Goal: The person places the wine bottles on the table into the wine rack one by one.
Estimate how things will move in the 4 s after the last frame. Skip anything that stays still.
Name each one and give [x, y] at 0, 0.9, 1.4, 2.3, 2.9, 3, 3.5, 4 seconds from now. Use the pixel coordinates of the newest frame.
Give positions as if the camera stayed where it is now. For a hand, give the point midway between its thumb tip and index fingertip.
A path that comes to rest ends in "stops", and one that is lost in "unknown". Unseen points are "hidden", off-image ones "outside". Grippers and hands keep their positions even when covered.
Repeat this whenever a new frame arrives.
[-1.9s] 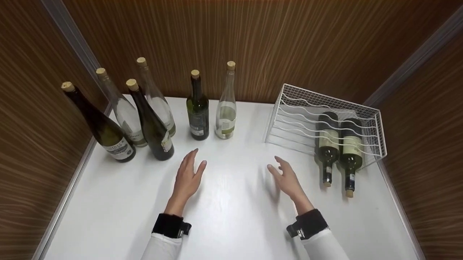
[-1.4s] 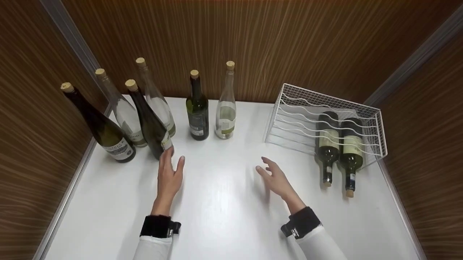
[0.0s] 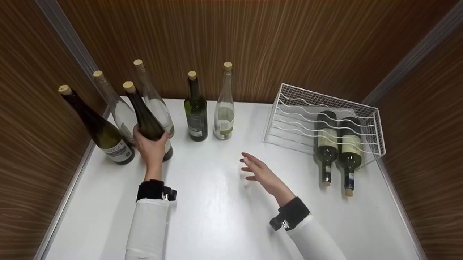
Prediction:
tall dark green wine bottle with small label: [150, 127] [153, 127] [168, 132] [199, 150] [207, 158] [208, 158] [210, 160] [212, 163]
left hand: [157, 125] [161, 125] [174, 129] [206, 146] [216, 156] [218, 157] [222, 158] [225, 163]
right hand: [247, 155] [247, 155] [249, 154] [255, 149] [251, 158] [248, 162] [243, 175] [246, 181]

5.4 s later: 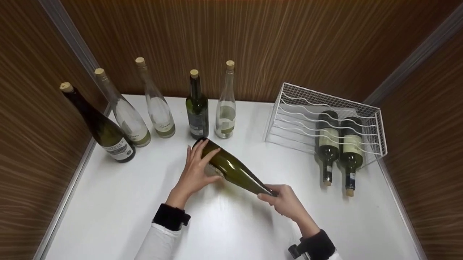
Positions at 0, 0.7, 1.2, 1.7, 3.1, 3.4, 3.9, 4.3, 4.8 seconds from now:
tall dark green wine bottle with small label: [230, 168] [252, 165] [266, 165] [280, 164] [301, 155] [304, 150] [304, 143] [305, 140] [305, 137]
left hand: [225, 161] [226, 156] [230, 160] [232, 162] [235, 163] unknown
right hand: [262, 189] [280, 197] [293, 200] [307, 199] [314, 191] [311, 184] [308, 174] [307, 168] [306, 163]

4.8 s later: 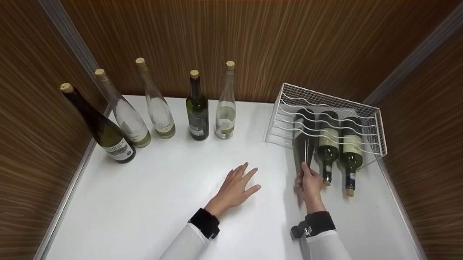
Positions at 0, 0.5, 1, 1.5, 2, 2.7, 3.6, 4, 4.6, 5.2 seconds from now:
right hand: [306, 163] [306, 161] [304, 160] [301, 160] [301, 163] [302, 163] [304, 162] [307, 162] [307, 156] [290, 148]

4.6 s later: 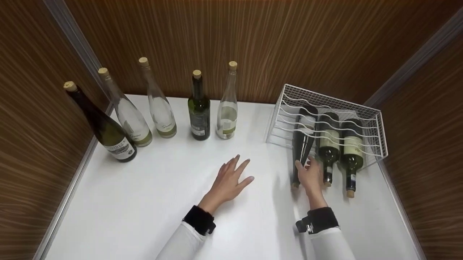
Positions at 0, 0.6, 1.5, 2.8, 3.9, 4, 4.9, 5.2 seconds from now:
tall olive green wine bottle with white label: [108, 131] [108, 131] [108, 131] [108, 130] [106, 131] [107, 132] [141, 144] [159, 151]
left hand: [255, 166] [231, 155] [176, 147] [117, 134] [113, 127] [114, 127] [146, 143] [164, 148]
right hand: [308, 157] [291, 149] [262, 150] [239, 154] [234, 157] [235, 157] [242, 153] [246, 150]

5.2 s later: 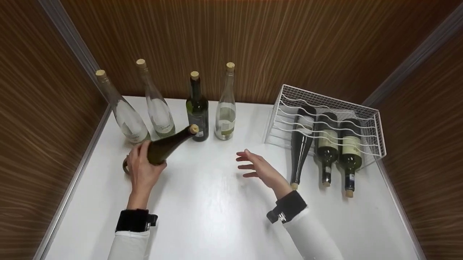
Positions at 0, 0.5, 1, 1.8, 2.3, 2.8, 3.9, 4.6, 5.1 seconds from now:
tall olive green wine bottle with white label: [157, 152] [185, 157] [195, 160] [202, 165] [203, 167] [208, 167] [226, 168] [239, 167] [252, 168]
left hand: [162, 149] [191, 155] [202, 159] [212, 164] [215, 166] [219, 167] [218, 164] stops
right hand: [244, 151] [248, 147] [245, 150] [240, 172] [241, 177] [242, 180] [254, 187] [265, 192] [276, 195]

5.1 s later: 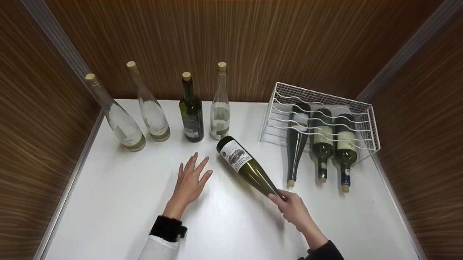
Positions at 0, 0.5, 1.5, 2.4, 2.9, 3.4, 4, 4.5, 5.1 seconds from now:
tall olive green wine bottle with white label: [248, 167] [267, 165] [289, 163] [283, 147] [282, 140] [278, 136] [278, 134] [278, 132] [278, 130]
right hand: [272, 193] [291, 191] [310, 190] [294, 180] [286, 171] [280, 161] [279, 158] [277, 154] [277, 153]

